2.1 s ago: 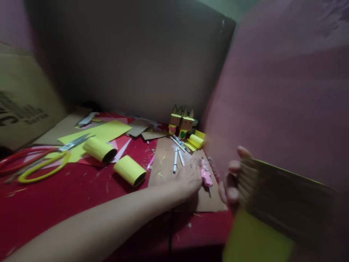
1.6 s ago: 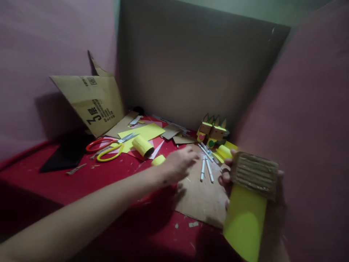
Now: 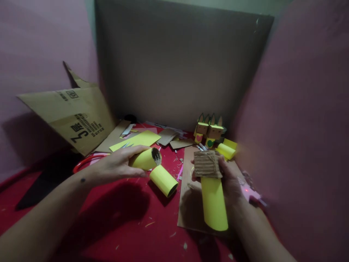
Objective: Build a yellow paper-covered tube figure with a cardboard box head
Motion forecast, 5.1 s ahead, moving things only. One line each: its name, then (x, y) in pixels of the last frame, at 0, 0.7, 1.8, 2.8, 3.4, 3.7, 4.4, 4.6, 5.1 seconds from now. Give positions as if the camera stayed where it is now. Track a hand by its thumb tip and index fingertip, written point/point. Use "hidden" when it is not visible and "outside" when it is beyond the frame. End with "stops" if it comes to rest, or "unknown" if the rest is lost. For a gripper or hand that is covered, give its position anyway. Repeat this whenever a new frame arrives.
cardboard box head with yellow tube: (211, 185) (222, 173) (214, 171) (212, 173) (215, 174) (218, 181) (209, 187) stops
yellow paper-covered tube: (146, 159) (172, 158) (190, 167) hidden (186, 163) (222, 147) (196, 149) (192, 150) (192, 149)
left hand: (146, 173)/(153, 152) (174, 143)/(184, 160) (199, 181)/(193, 171) unknown
right hand: (219, 155)/(204, 156) (235, 148)/(217, 147) (223, 162)/(213, 141) (218, 171)/(213, 142) (226, 158)/(213, 147) (227, 150)/(207, 155) (222, 149)/(206, 146) (222, 152)/(204, 146) (220, 152)/(198, 152)

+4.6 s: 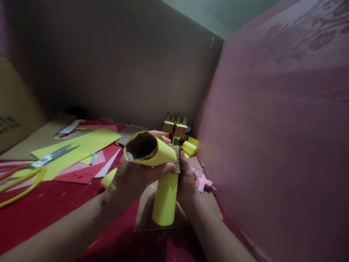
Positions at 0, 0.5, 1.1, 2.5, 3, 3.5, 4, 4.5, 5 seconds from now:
cardboard box head with yellow tube: (167, 186) (168, 186) (171, 185) (175, 181) (176, 184) (175, 166) (173, 167) (162, 195) (171, 184)
yellow paper-covered tube: (150, 151) (150, 150) (161, 143) (147, 187) (146, 192) (143, 160) (138, 164) (166, 164) (201, 161)
left hand: (174, 163)/(162, 139) (175, 165)/(167, 141) (168, 165)/(155, 122) (170, 192)/(163, 153) (166, 189)/(171, 168) (171, 173)/(159, 140) unknown
right hand: (180, 150)/(165, 146) (179, 151)/(159, 152) (175, 152)/(159, 156) (192, 156)/(170, 145) (190, 161)/(167, 149) (189, 158)/(179, 141) (185, 161)/(179, 142) (190, 150)/(172, 145) (177, 159)/(165, 158)

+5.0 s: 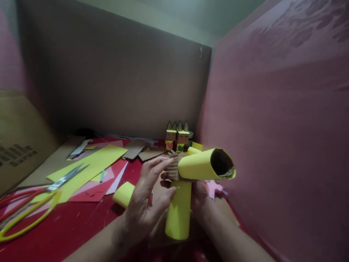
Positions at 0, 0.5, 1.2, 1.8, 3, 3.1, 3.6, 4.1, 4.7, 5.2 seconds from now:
cardboard box head with yellow tube: (179, 193) (175, 194) (170, 192) (166, 198) (171, 185) (176, 180) (177, 178) (179, 179) (183, 179) (183, 180)
yellow paper-covered tube: (206, 165) (184, 160) (173, 153) (155, 173) (156, 157) (163, 151) (170, 145) (174, 144) stops
yellow paper-covered tube: (124, 195) (124, 195) (124, 195) (124, 195) (124, 195) (124, 195) (132, 193) (125, 178) (122, 174) (119, 171)
left hand: (169, 187)/(171, 162) (172, 184)/(174, 162) (171, 174)/(164, 152) (175, 183)/(147, 150) unknown
right hand: (182, 167)/(171, 167) (185, 157)/(170, 159) (185, 162)/(176, 158) (178, 171)/(176, 154) (182, 176)/(181, 151) (185, 171)/(182, 151) (185, 165)/(183, 156) (186, 164)/(182, 160) stops

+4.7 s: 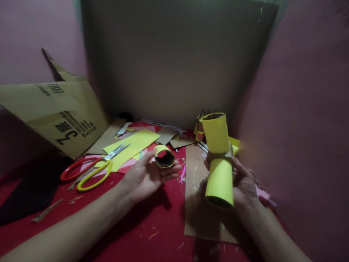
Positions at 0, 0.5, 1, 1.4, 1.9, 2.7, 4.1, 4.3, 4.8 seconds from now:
cardboard box head with yellow tube: (220, 173) (221, 174) (219, 177) (215, 178) (212, 176) (206, 175) (197, 174) (189, 177) (182, 181)
yellow paper-covered tube: (216, 133) (216, 133) (212, 135) (205, 139) (198, 143) (191, 152) (171, 157) (160, 160) (152, 169)
yellow paper-covered tube: (164, 156) (161, 153) (174, 166) (172, 168) (168, 171) (165, 170) (155, 182) (147, 185) (132, 196)
left hand: (159, 152)/(171, 157) (160, 152)/(170, 157) (181, 181)/(180, 164) (179, 183)/(178, 164) (176, 178)/(180, 163) (174, 179)/(180, 159) (166, 189)/(169, 177) (157, 191)/(159, 177) (143, 200)/(147, 186)
right hand: (229, 157)/(218, 152) (229, 157)/(217, 152) (230, 158)/(217, 152) (226, 163)/(215, 156) (221, 164)/(216, 148) (216, 175)/(217, 144) (195, 183)/(208, 148) (187, 187)/(201, 150) (180, 191)/(193, 151)

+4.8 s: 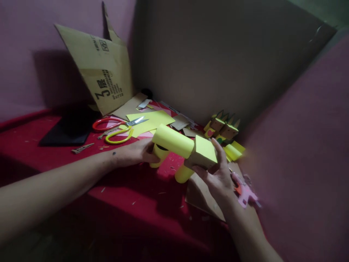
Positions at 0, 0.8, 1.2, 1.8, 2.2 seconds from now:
cardboard box head with yellow tube: (196, 159) (191, 160) (179, 169) (192, 161) (193, 162)
yellow paper-covered tube: (173, 142) (170, 147) (165, 143) (177, 142) (182, 144)
yellow paper-covered tube: (158, 156) (153, 157) (153, 157) (150, 165) (150, 165)
left hand: (161, 163)/(165, 154) (159, 168)/(162, 158) (158, 168)/(164, 157) (178, 161)/(185, 123) (182, 154)/(189, 136)
right hand: (194, 165)/(212, 139) (195, 165)/(209, 128) (180, 167)/(171, 139) (188, 163)/(190, 131) (190, 162)/(192, 133)

